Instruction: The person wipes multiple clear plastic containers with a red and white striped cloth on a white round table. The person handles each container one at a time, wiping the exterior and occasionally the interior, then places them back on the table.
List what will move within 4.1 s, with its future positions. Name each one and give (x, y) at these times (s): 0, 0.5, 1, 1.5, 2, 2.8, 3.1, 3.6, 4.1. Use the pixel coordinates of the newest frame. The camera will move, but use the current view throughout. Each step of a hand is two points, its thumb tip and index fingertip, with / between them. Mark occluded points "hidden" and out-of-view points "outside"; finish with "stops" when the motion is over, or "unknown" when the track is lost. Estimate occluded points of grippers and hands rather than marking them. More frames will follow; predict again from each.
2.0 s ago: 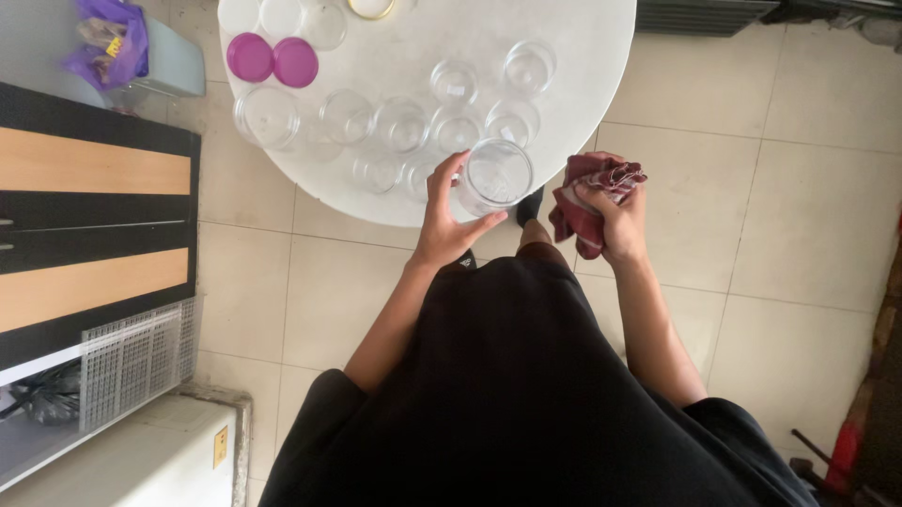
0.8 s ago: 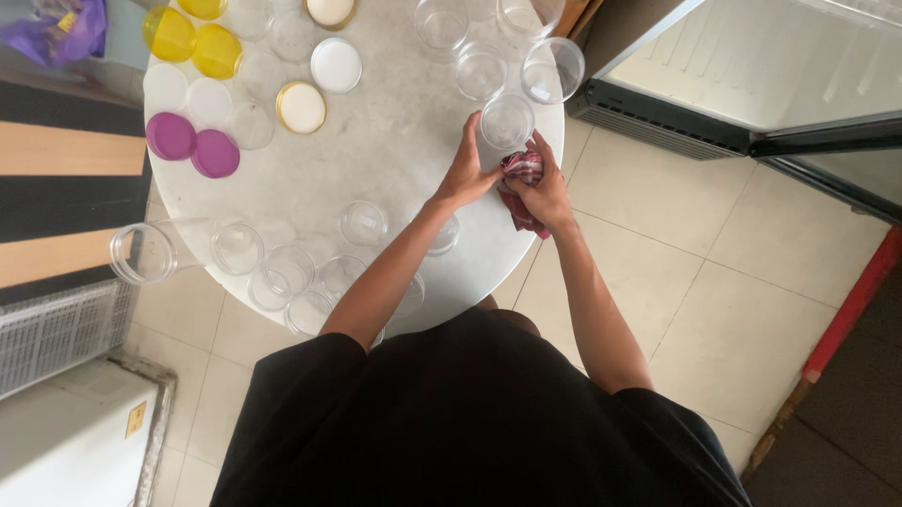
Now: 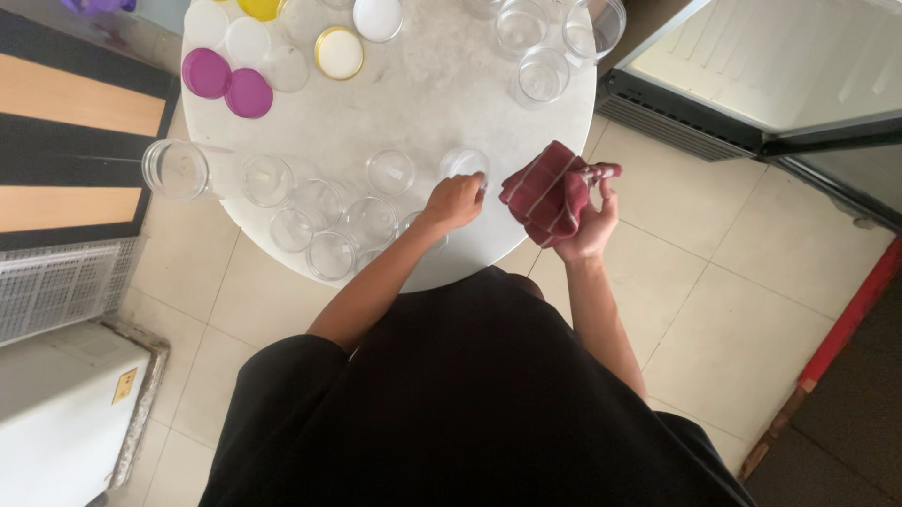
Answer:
red and white striped cloth: (550, 193) (455, 224) (419, 258) (375, 297) (348, 321) (368, 307) (379, 306) (360, 304) (332, 325)
clear plastic container: (467, 170) (411, 231) (329, 312) (277, 364) (241, 380) (273, 373) (271, 380) (281, 376) (261, 379)
left hand: (480, 191)/(478, 188) (440, 197)/(472, 204) (348, 266)/(365, 284) (327, 281)/(332, 318) (283, 268)/(307, 303) (322, 280)/(319, 308) (299, 275)/(309, 319) (328, 292)/(338, 322) (318, 273)/(324, 312)
right hand: (609, 187)/(567, 171) (454, 259)/(464, 198) (444, 262)/(411, 226) (376, 292)/(360, 272) (338, 317)/(330, 276) (348, 308)/(351, 302) (368, 300)/(369, 291) (347, 310)/(349, 304) (313, 337)/(335, 282)

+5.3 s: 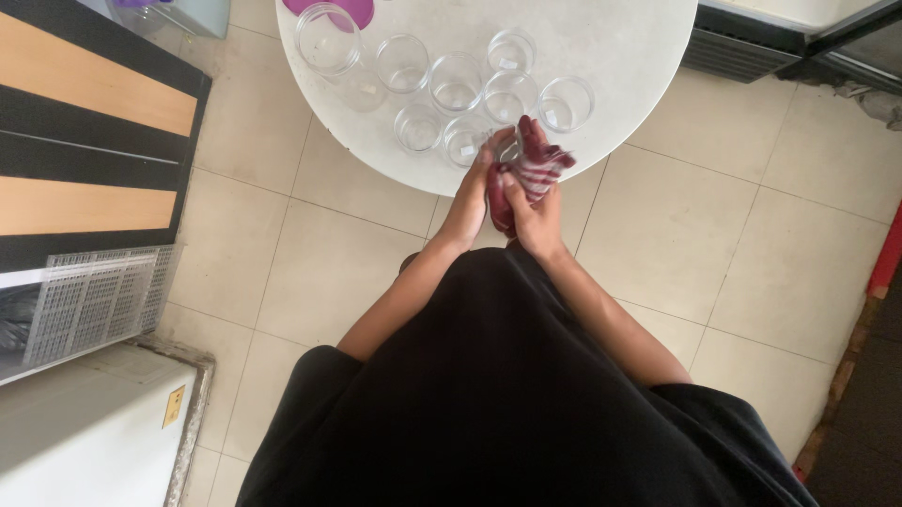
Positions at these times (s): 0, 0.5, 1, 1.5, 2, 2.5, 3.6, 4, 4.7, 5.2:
red and white striped cloth: (527, 172) (550, 148) (556, 138) (536, 157) (554, 151) (569, 151) (670, 114) (705, 62) (701, 33) (691, 48)
clear plastic container: (510, 158) (508, 159) (513, 178) (499, 185) (510, 161) (520, 162) (637, 59) (691, 12) outside outside
tall clear plastic jar: (565, 103) (565, 103) (565, 103) (565, 103) (565, 103) (565, 103) (565, 103) (565, 103) (565, 103) (550, 113)
left hand: (482, 147)/(516, 129) (496, 178)/(523, 158) (456, 139)/(489, 172) (505, 141)/(488, 177) (522, 183)/(502, 133) (489, 136)/(504, 121) (608, 44)/(603, 41) (677, 36)/(643, 17) (662, 52)/(638, 36) (591, 70)/(587, 59)
right hand: (509, 178)/(529, 132) (555, 138)/(529, 115) (564, 119)/(527, 124) (527, 145)/(523, 152) (540, 146)/(539, 152) (594, 126)/(544, 103) (654, 109)/(674, 67) (697, 50)/(707, 36) (693, 24)/(693, 19) (697, 24)/(712, 24)

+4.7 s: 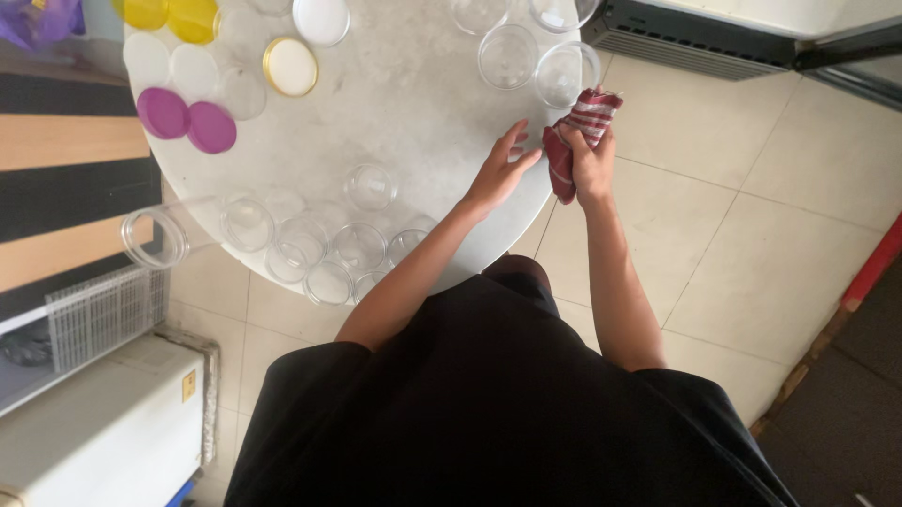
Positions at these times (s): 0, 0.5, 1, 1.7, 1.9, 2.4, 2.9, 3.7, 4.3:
red and white striped cloth: (578, 137) (559, 161) (452, 215) (444, 289) (371, 288) (287, 305) (276, 318) (289, 308) (275, 343)
tall clear plastic jar: (410, 249) (399, 250) (388, 251) (326, 269) (311, 265) (277, 300) (284, 305) (286, 315) (285, 334)
left hand: (538, 154)/(524, 120) (432, 209)/(430, 192) (396, 280)/(401, 257) (286, 267)/(303, 265) (306, 288)/(309, 279) (275, 311)/(294, 303) (281, 292)/(302, 273) (238, 259)/(280, 290) (273, 259)/(300, 298)
right hand: (568, 128)/(572, 117) (561, 142)/(585, 133) (492, 194)/(455, 181) (482, 315)/(461, 246) (363, 310)/(388, 245) (272, 320)/(276, 268) (277, 324)/(278, 267) (289, 314)/(297, 258) (288, 358)/(267, 311)

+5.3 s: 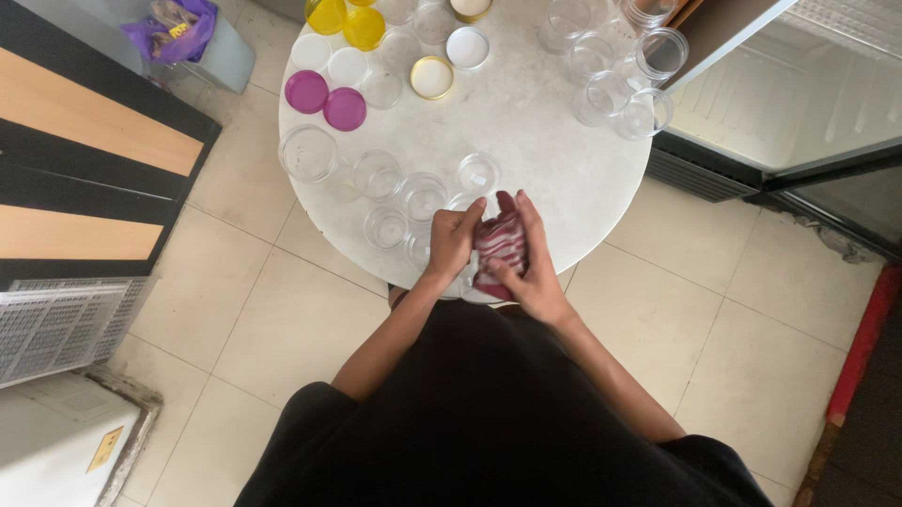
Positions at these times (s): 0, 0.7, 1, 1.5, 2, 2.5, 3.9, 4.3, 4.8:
red and white striped cloth: (500, 248) (520, 242) (506, 254) (522, 249) (520, 260) (536, 222) (520, 247) (534, 225) (500, 241)
left hand: (480, 199)/(471, 242) (490, 204)/(478, 246) (492, 207)/(481, 245) (498, 205)/(474, 244) (482, 182)/(472, 225) (497, 195)/(474, 239) (480, 174)/(468, 219) (502, 203)/(480, 238) (483, 184)/(474, 224)
right hand: (488, 263)/(521, 198) (516, 256)/(517, 221) (490, 275)/(516, 229) (517, 260)/(518, 246) (504, 270)/(508, 249) (538, 222)/(511, 214) (515, 248)/(509, 234) (545, 207)/(514, 207) (487, 258)/(537, 189)

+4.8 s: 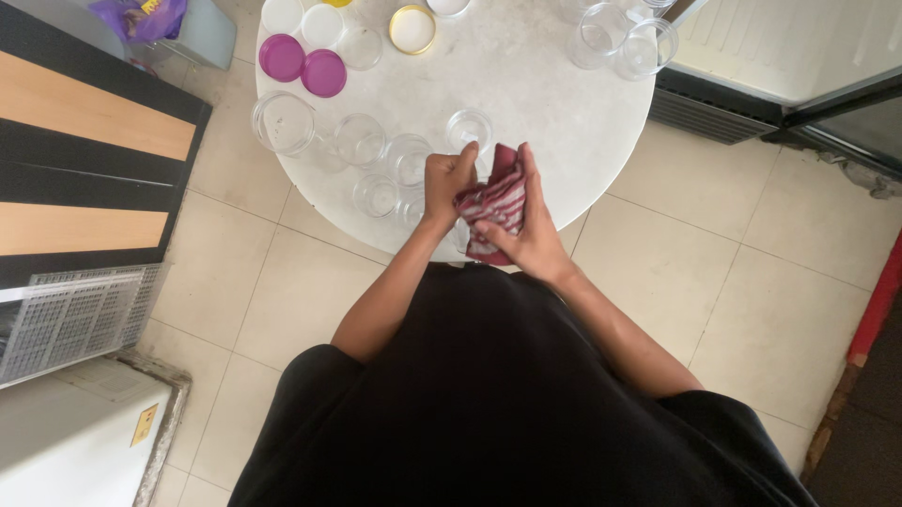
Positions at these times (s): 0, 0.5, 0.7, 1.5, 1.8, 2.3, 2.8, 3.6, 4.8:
red and white striped cloth: (493, 207) (488, 220) (509, 195) (560, 176) (566, 154) (566, 160) (567, 158) (555, 190) (532, 200)
tall clear plastic jar: (481, 214) (480, 222) (493, 215) (521, 166) (517, 151) (529, 150) (518, 186) (532, 189) (493, 200)
left hand: (473, 146)/(466, 190) (471, 147)/(473, 190) (469, 141)/(471, 195) (518, 185)/(504, 193) (511, 192)/(537, 166) (473, 147)/(491, 174) (492, 150)/(485, 184) (533, 222)/(496, 230) (491, 225)/(483, 239)
right hand: (480, 226)/(529, 148) (483, 238)/(494, 157) (499, 189)/(524, 133) (589, 152)/(542, 142) (570, 157)/(554, 142) (601, 150)/(545, 121) (570, 147)/(572, 131) (561, 151)/(520, 153) (540, 179)/(501, 179)

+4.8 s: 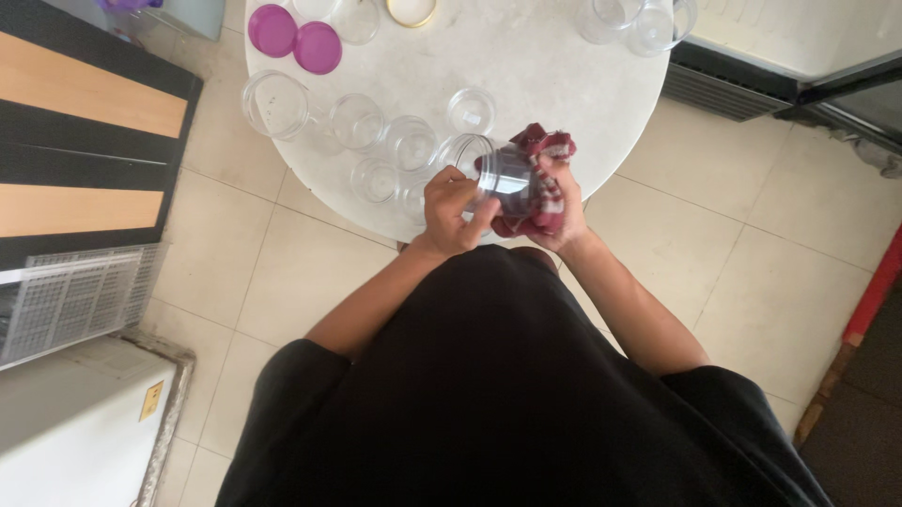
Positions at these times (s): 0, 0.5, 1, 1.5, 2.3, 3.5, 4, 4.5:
red and white striped cloth: (538, 176) (552, 157) (550, 154) (579, 143) (544, 163) (593, 138) (583, 135) (583, 127)
tall clear plastic jar: (498, 176) (509, 142) (528, 131) (520, 164) (507, 196) (543, 140) (512, 153) (515, 133)
left hand: (495, 202)/(487, 217) (523, 160)/(507, 172) (501, 121)/(512, 146) (501, 128)/(494, 163) (493, 130)/(475, 182) (478, 115)/(491, 145) (472, 116)/(485, 116) (508, 167)/(481, 109)
right hand: (548, 154)/(507, 154) (557, 143)/(542, 136) (541, 149)/(541, 130) (584, 119)/(571, 121) (535, 143)/(505, 111) (611, 108)/(562, 90) (581, 105)/(585, 102) (624, 112)/(606, 82)

